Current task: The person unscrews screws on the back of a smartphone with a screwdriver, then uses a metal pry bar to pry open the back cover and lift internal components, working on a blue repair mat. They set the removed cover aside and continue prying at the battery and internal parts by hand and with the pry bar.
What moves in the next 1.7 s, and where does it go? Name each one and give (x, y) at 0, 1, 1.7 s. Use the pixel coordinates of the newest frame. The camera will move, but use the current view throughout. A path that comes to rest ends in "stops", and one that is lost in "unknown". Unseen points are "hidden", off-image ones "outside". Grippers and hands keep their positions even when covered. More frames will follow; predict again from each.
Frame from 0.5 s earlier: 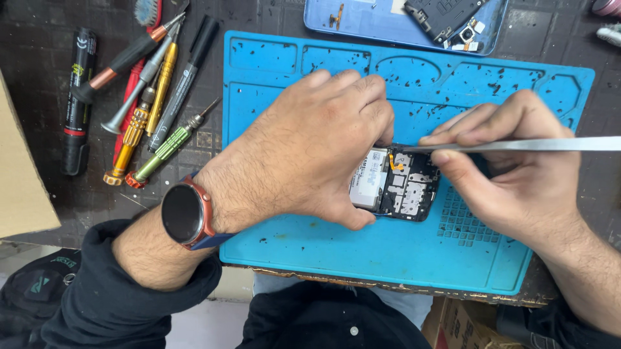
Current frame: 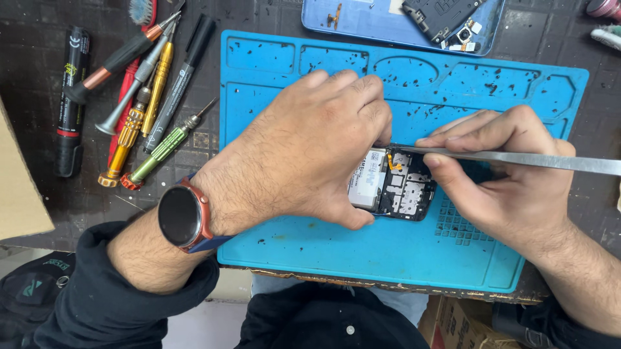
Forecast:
long flat metal pry tool: (519, 159) (521, 127) (521, 132)

